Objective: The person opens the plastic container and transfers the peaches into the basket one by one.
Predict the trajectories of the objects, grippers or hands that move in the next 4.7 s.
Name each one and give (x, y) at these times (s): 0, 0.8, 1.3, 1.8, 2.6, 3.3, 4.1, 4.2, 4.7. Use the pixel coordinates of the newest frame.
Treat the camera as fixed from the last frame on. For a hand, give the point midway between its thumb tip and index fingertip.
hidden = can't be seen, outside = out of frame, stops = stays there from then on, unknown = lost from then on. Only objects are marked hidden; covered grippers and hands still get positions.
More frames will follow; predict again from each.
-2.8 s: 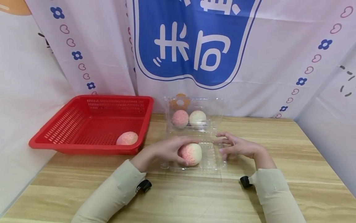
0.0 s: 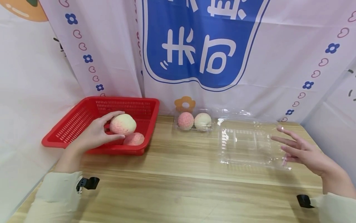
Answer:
cream and pink peach: (123, 125) (115, 132) (114, 135) (114, 137) stops
clear plastic clamshell container: (250, 141) (275, 147) (279, 151) (281, 153) stops
left hand: (121, 124) (113, 131) (112, 133) (113, 136) (114, 136) (113, 137) (129, 117) (133, 116) (149, 112)
right hand: (273, 136) (301, 145) (309, 152) (310, 156) (310, 156) (311, 155) (303, 134) (299, 130) (271, 117)

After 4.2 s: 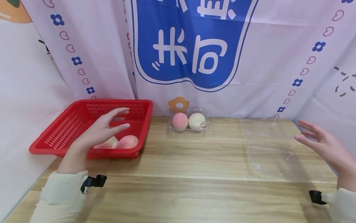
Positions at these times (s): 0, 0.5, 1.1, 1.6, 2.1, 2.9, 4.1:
clear plastic clamshell container: (189, 121) (189, 121) (189, 121) (189, 121) (188, 122) (189, 122) (197, 128)
pink peach: (180, 121) (180, 121) (180, 121) (180, 121) (180, 121) (180, 122) (187, 128)
pale cream peach: (197, 121) (197, 121) (197, 121) (197, 121) (197, 121) (197, 122) (206, 128)
left hand: (125, 118) (142, 114) (161, 114) (167, 117) (168, 120) (169, 123) (174, 130)
right hand: (290, 127) (262, 115) (227, 110) (210, 112) (205, 117) (200, 122) (209, 129)

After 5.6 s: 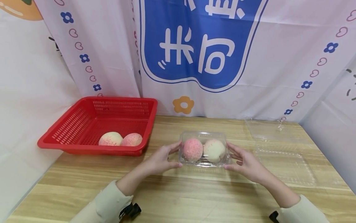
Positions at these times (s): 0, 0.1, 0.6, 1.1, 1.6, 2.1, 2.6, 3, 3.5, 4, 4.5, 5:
left hand: (178, 152) (178, 153) (177, 155) (173, 153) (174, 155) (174, 156) (175, 156) (176, 159) (176, 159) (176, 158) stops
right hand: (220, 153) (220, 154) (220, 156) (212, 149) (188, 151) (185, 158) (185, 155) (184, 156) (185, 157) (205, 151) (213, 151) (212, 152)

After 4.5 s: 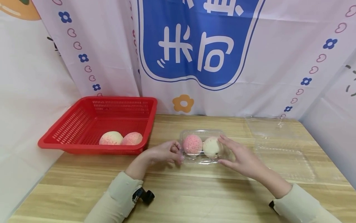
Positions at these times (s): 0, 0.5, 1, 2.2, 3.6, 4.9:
right hand: (213, 149) (212, 150) (215, 150) (216, 147) (218, 124) (217, 109)

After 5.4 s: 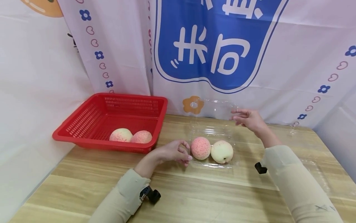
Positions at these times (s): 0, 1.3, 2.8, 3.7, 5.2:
left hand: (186, 154) (187, 154) (185, 151) (195, 140) (199, 146)
right hand: (227, 115) (229, 121) (222, 140) (223, 141) (224, 142)

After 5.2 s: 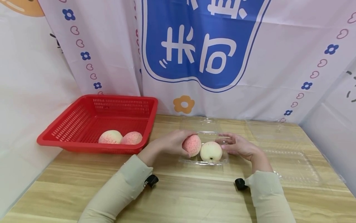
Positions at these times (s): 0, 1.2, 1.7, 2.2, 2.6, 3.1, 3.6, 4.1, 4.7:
pink peach: (191, 145) (181, 126) (154, 103) (140, 95) (139, 99) (139, 103) (141, 111) (142, 117) (142, 120)
left hand: (190, 145) (179, 129) (152, 103) (139, 96) (138, 98) (138, 104) (140, 111) (141, 116) (140, 119)

